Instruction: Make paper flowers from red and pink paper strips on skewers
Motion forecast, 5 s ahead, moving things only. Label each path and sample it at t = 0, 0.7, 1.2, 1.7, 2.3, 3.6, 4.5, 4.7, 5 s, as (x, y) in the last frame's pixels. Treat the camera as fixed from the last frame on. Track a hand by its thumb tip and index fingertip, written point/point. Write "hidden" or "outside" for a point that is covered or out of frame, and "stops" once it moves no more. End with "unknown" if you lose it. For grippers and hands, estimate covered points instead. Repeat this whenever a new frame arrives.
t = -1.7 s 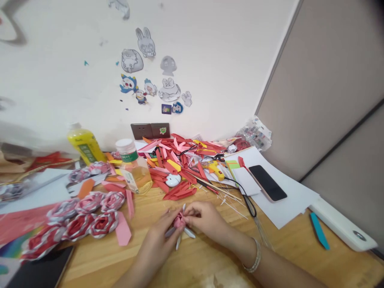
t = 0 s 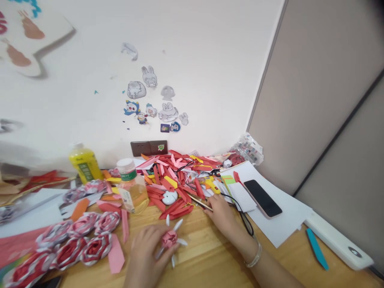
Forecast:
pink paper flower with white spokes: (170, 238) (169, 238) (174, 245) (172, 242) (174, 245) (177, 240) stops
wooden skewer: (210, 209) (205, 210) (204, 229) (206, 231) (210, 233) (215, 241) (218, 244) stops
left hand: (178, 243)/(173, 232) (173, 243)/(172, 229) (180, 249)/(179, 237) (176, 247)/(176, 233) (172, 249)/(178, 236) (177, 245)/(180, 230) stops
right hand: (208, 208)/(207, 208) (205, 209)/(196, 206) (189, 226)/(185, 228) (178, 236)/(178, 238) (176, 246)/(175, 244) (184, 240)/(179, 240) (184, 238)/(181, 242) (183, 236)/(182, 243) (185, 234)/(181, 243)

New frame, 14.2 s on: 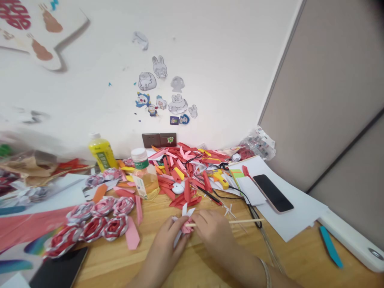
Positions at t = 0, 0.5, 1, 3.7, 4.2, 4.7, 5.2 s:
pink paper flower with white spokes: (187, 225) (187, 226) (182, 216) (183, 212) (186, 213) stops
left hand: (187, 232)/(191, 220) (188, 231)/(192, 220) (185, 224)/(183, 210) (187, 215)/(184, 208) (187, 215)/(185, 209) (186, 215)/(186, 210) (186, 217)/(187, 215)
right hand: (191, 220)/(194, 225) (192, 220)/(194, 226) (202, 210)/(195, 209) unknown

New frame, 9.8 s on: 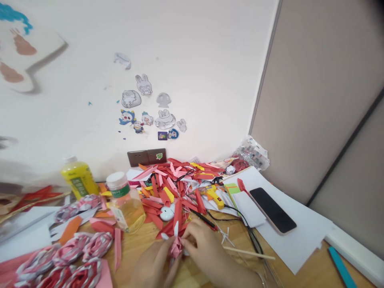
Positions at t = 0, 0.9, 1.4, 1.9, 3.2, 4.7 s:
wooden skewer: (227, 248) (223, 255) (227, 262) hidden (226, 259) (218, 244)
right hand: (186, 240)/(183, 244) (182, 239)/(180, 245) (185, 240)/(183, 247) (183, 240)/(183, 248) (185, 241)/(182, 246) (187, 245)/(176, 236)

